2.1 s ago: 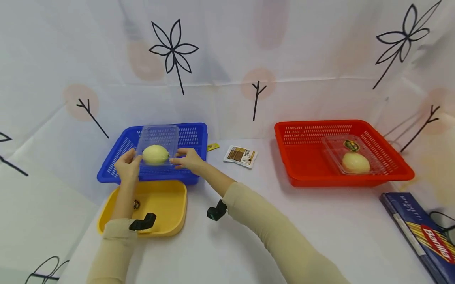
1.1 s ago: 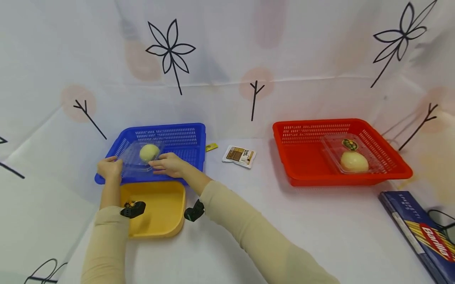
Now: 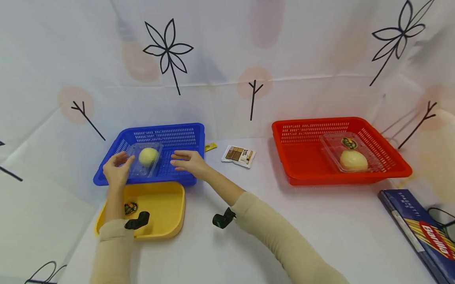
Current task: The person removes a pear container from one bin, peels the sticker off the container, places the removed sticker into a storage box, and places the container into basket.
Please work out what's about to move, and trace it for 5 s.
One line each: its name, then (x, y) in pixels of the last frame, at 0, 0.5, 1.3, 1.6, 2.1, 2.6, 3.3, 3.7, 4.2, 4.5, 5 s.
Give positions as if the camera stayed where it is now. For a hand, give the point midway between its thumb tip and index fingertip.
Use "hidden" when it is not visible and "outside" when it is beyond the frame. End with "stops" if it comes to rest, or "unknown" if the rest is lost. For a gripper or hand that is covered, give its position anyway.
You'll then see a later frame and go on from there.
clear plastic container with pear: (351, 154) (351, 154) (351, 154) (351, 154) (351, 154) (351, 154) (336, 153) (332, 153) (326, 152) (323, 150) (322, 144)
black and gold sticker: (348, 144) (348, 144) (348, 144) (348, 144) (348, 144) (348, 144) (334, 144) (331, 144) (324, 141) (321, 140) (322, 134)
left hand: (134, 154) (161, 153) (218, 152) (235, 154) (270, 154) (306, 157) (330, 157) (331, 157) (329, 158) (327, 156) (325, 149)
right hand: (179, 157) (218, 157) (300, 159) (328, 155) (369, 148) (383, 148) (368, 153) (361, 156) (354, 156) (354, 153) (354, 147)

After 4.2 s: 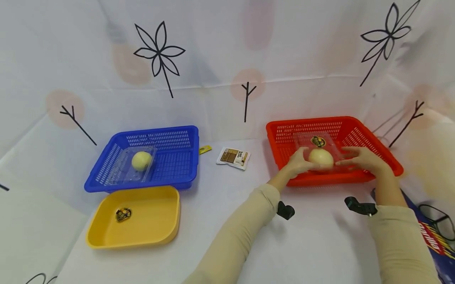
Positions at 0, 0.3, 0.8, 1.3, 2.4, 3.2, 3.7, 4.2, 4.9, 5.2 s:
clear plastic container with pear: (320, 151) (317, 150) (316, 144) (314, 141) (291, 157) (265, 169) (249, 181) (243, 189) (241, 196) (240, 196)
black and gold sticker: (318, 141) (314, 140) (316, 134) (315, 130) (291, 143) (264, 157) (250, 167) (243, 177) (241, 184) (240, 184)
left hand: (323, 157) (321, 156) (319, 149) (312, 144) (284, 162) (255, 180) (241, 191) (234, 199) (232, 205) (232, 206)
right hand: (347, 155) (347, 152) (346, 146) (344, 143) (320, 159) (292, 174) (277, 187) (268, 196) (265, 202) (265, 202)

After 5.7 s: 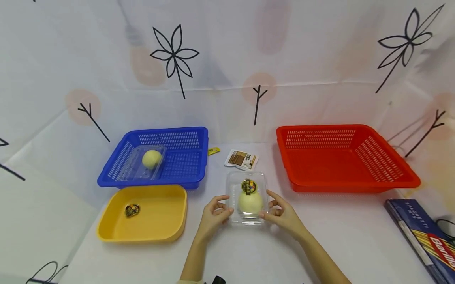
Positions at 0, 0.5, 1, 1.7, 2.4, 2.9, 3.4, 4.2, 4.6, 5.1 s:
left hand: (237, 204) (236, 202) (245, 186) (253, 181) stops
right hand: (270, 204) (269, 199) (266, 192) (266, 189) unknown

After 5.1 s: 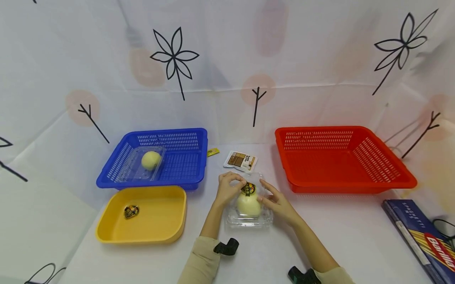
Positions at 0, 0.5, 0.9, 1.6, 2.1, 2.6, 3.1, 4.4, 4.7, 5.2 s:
black and gold sticker: (248, 189) (248, 188) (248, 189) (246, 189) (245, 189) (244, 189) (242, 188) (219, 188) (192, 196) (160, 213)
left hand: (252, 183) (253, 182) (252, 184) (249, 184) (249, 184) (247, 183) (245, 183) (220, 186) (193, 193) (165, 210)

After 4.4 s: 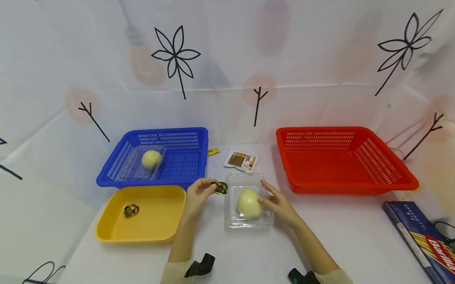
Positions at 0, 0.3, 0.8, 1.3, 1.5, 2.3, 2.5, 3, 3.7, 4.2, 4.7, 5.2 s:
clear plastic container with pear: (249, 202) (249, 202) (249, 202) (249, 202) (249, 202) (249, 202) (249, 202) (249, 202) (249, 201) (248, 202) (244, 201) (226, 177)
black and gold sticker: (220, 188) (192, 196) (160, 213) (160, 220) stops
left hand: (221, 186) (193, 193) (165, 209) (166, 218) (166, 218) (168, 209) (168, 202) (190, 202) (236, 203) (236, 205) (231, 208) (211, 189)
right hand: (267, 192) (267, 191) (267, 192) (267, 192) (266, 191) (267, 192) (266, 192) (266, 192) (266, 192) (271, 198) (268, 205) (252, 185)

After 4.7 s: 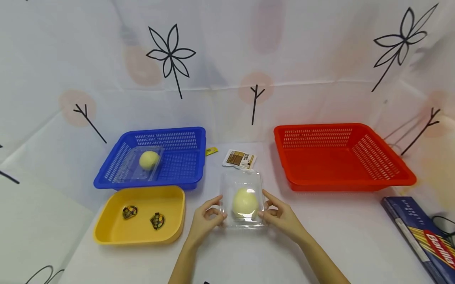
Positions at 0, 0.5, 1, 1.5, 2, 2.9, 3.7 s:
clear plastic container with pear: (242, 200) (224, 177) (202, 156) (180, 151) (176, 157) stops
left hand: (230, 207) (209, 189) (186, 170) (165, 159) (161, 163) (162, 162) (163, 166)
right hand: (267, 203) (250, 184) (226, 166) (201, 155) (193, 158) (189, 163) (185, 163)

